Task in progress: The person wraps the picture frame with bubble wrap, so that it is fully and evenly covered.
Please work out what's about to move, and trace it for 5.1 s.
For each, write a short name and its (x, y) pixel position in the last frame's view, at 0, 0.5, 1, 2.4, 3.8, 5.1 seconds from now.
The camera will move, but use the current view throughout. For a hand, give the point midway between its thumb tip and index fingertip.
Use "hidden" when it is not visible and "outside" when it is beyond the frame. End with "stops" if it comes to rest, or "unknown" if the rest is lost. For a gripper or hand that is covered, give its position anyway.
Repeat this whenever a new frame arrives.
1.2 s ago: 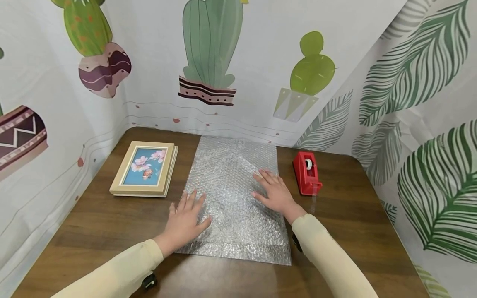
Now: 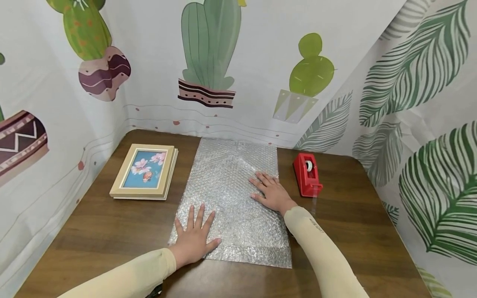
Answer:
clear bubble wrap sheet: (233, 197) (233, 197) (231, 200) (231, 205) (227, 211) (226, 211)
clear bubble wrap sheet: (233, 200) (233, 201) (231, 203) (230, 208) (226, 214) (225, 214)

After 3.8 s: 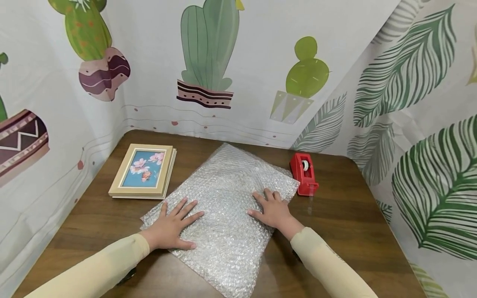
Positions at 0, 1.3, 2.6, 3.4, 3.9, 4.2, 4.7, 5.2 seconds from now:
right hand: (252, 203) (258, 191) (262, 189) (264, 194) (263, 192) (263, 188) (263, 186) (266, 174)

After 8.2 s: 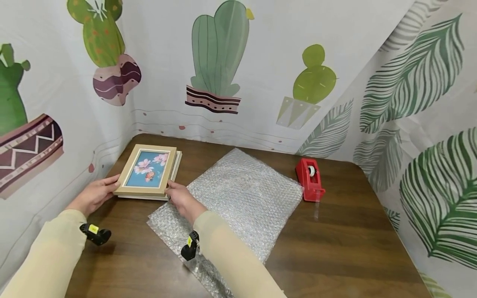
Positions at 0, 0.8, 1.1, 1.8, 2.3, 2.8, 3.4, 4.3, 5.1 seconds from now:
wooden picture frame with pink flowers on blue: (148, 169) (150, 159) (159, 158) (186, 161) (205, 171) (220, 185) (232, 193) (235, 198) (234, 202)
left hand: (119, 177) (124, 171) (132, 171) (160, 173) (179, 183) (196, 197) (208, 208) (212, 215) (213, 218)
right hand: (165, 185) (171, 175) (179, 175) (207, 182) (226, 191) (242, 206) (254, 215) (258, 220) (256, 225)

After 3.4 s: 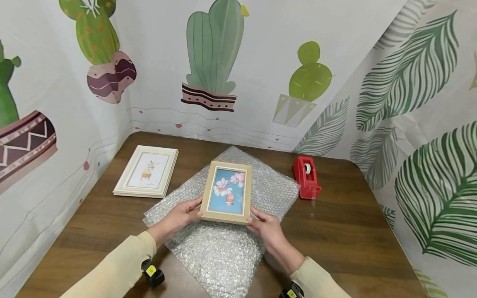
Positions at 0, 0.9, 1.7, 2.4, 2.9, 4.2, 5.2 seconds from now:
clear bubble wrap sheet: (226, 212) (226, 212) (226, 212) (226, 212) (226, 212) (226, 206) (225, 202)
wooden picture frame with pink flowers on blue: (227, 191) (231, 196) (230, 200) stops
left hand: (204, 206) (208, 212) (208, 216) (208, 218) (200, 234) (208, 215) (212, 201)
right hand: (250, 213) (253, 218) (252, 222) (252, 224) (253, 239) (249, 233) (242, 218)

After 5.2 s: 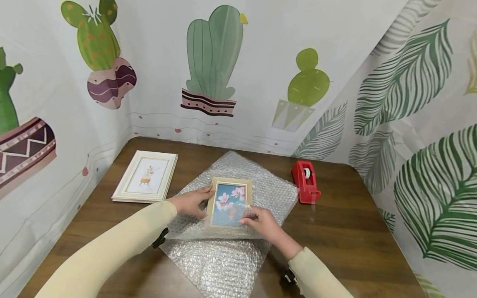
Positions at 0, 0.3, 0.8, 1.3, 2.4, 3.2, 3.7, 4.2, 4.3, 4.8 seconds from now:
left hand: (211, 206) (210, 202) (209, 202) (209, 203) (232, 218) (238, 218) unknown
right hand: (242, 222) (242, 219) (240, 216) (241, 211) (242, 209) (244, 207) (249, 187) (255, 172) stops

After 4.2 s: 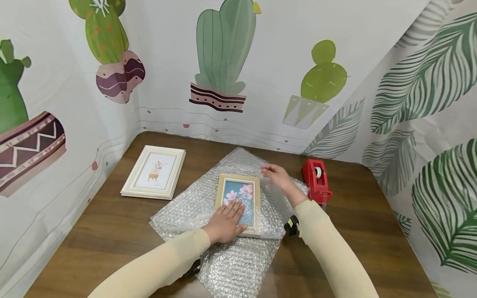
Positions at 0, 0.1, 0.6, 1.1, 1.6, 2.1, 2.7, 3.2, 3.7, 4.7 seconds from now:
right hand: (263, 170) (265, 167) (263, 169) (262, 160) (247, 159) (245, 161) (243, 182) (239, 195) (237, 201) (238, 203)

